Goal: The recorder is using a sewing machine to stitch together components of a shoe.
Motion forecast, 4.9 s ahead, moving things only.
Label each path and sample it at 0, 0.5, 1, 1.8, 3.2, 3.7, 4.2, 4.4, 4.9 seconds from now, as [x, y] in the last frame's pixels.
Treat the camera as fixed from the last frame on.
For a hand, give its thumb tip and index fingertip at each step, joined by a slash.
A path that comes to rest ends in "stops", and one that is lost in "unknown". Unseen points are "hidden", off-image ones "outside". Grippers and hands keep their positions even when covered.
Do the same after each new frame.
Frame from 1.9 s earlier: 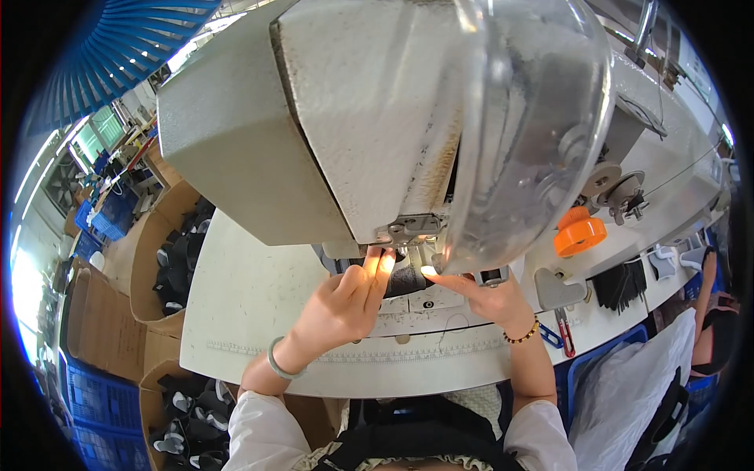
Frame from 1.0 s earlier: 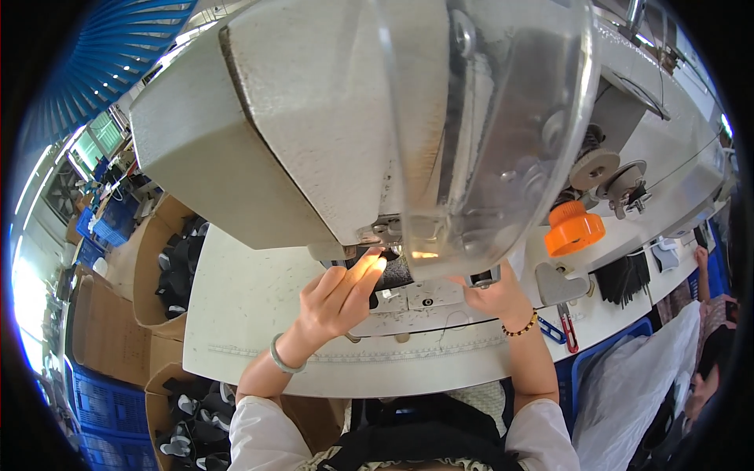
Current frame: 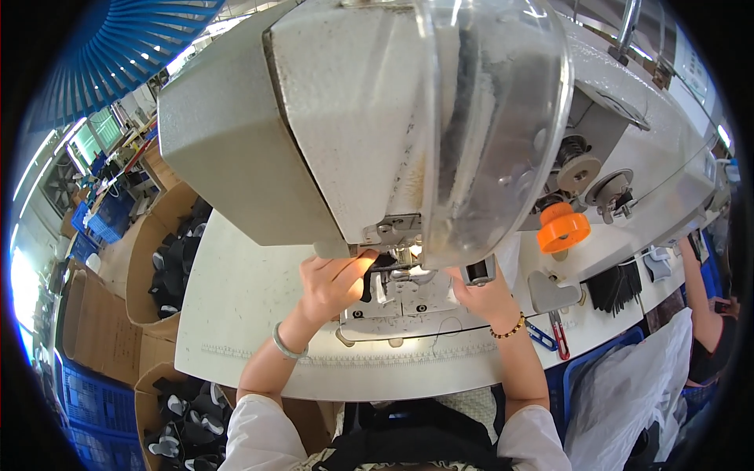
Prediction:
black shoe upper: [379, 264] [372, 264] [371, 269] hidden [357, 250] [380, 257] [394, 271] [396, 273] [397, 283]
left hand: [350, 263]/[370, 253] [357, 260]/[367, 251] [359, 258]/[366, 251] [357, 229]/[358, 206] [353, 247]/[362, 228] [360, 254]/[368, 245] [356, 270]/[374, 257] [357, 275]/[371, 264] [355, 286]/[373, 272]
right hand: [451, 275]/[444, 268] [451, 268]/[438, 254] [453, 269]/[451, 266] [410, 213]/[420, 195] [434, 242]/[438, 231] [445, 252]/[440, 247] [452, 248]/[446, 243] [456, 257]/[443, 245] [455, 263]/[439, 243]

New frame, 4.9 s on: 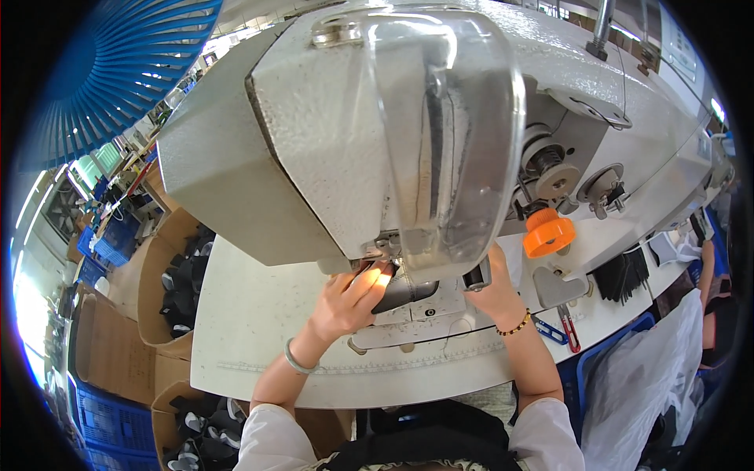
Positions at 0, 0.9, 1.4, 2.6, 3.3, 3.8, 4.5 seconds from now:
black shoe upper: [403, 290] [401, 291] [401, 291] [400, 283] [403, 281] [402, 281] [386, 272]
left hand: [363, 295]/[379, 281] [367, 295]/[382, 278] [367, 297]/[383, 277] [370, 277]/[383, 270] stops
right hand: [458, 266]/[441, 248] [461, 268]/[444, 251] [462, 270]/[443, 252] [454, 271]/[455, 270] [454, 273]/[450, 270] [451, 275]/[451, 274] [437, 288]/[444, 278]

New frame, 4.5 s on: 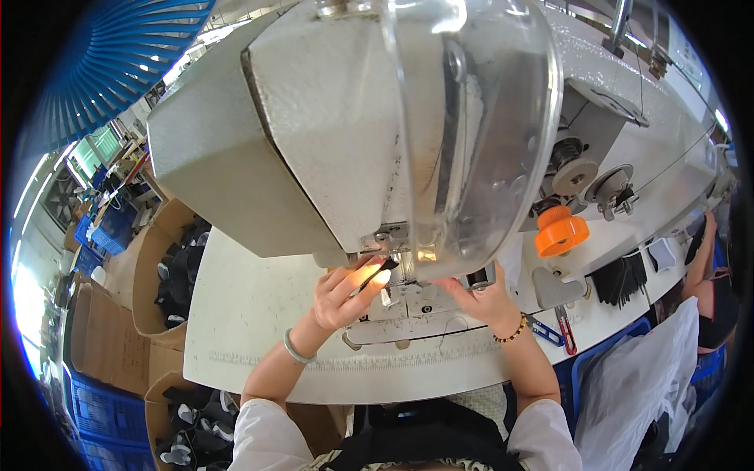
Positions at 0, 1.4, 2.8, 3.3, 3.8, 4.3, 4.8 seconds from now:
black shoe upper: [384, 267] [377, 263] [374, 257] [375, 254] [358, 250] [284, 332] [372, 383]
blue-handled thread snips: [543, 331] [543, 331] [543, 331] [543, 331] [543, 331] [534, 321] [477, 334]
left hand: [367, 272]/[384, 272] [371, 266]/[383, 264] [367, 263]/[374, 260] [366, 260]/[374, 256] [338, 241]/[336, 228] [234, 280]/[222, 283] [352, 311]/[350, 309]
right hand: [435, 284]/[443, 275] [439, 274]/[437, 261] [441, 276]/[441, 265] [431, 274]/[441, 266] [434, 249]/[437, 234] [536, 335]/[540, 318] [477, 346]/[470, 318]

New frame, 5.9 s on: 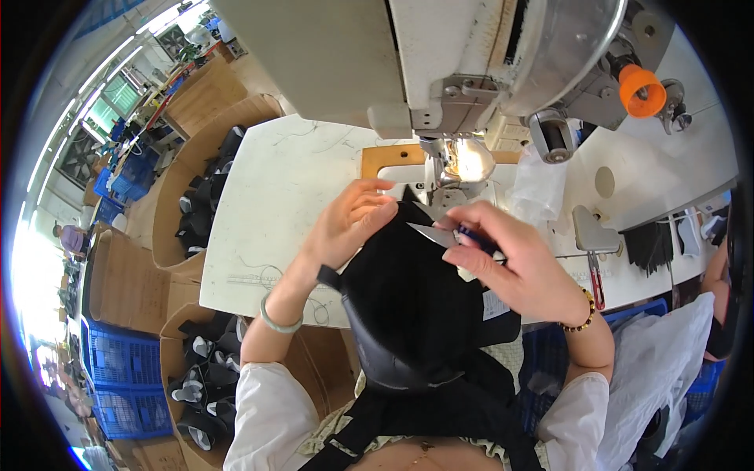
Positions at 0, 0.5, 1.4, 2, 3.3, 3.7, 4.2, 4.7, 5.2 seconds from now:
black shoe upper: [410, 300] [404, 298] [384, 296] [226, 158] hidden hidden hidden hidden hidden
blue-handled thread snips: [457, 238] [414, 235] [380, 231] [528, 253] [552, 260] stops
black shoe upper: hidden hidden hidden hidden [234, 410] [207, 416] [217, 245] [341, 246] [325, 247]
left hand: [389, 205]/[385, 200] [363, 247]/[366, 236] [352, 248]/[350, 254] [192, 212]/[209, 210] [254, 410]/[243, 411] [210, 396]/[210, 401] [167, 276]/[165, 280] [207, 233]/[205, 209] [358, 305]/[358, 271]
right hand: [450, 258]/[450, 222] [413, 258]/[421, 222] [386, 247]/[385, 221] [524, 269]/[540, 232] [462, 293]/[455, 284] [441, 297]/[435, 289] [360, 293]/[364, 220] [393, 248]/[392, 216] [408, 262]/[368, 247]

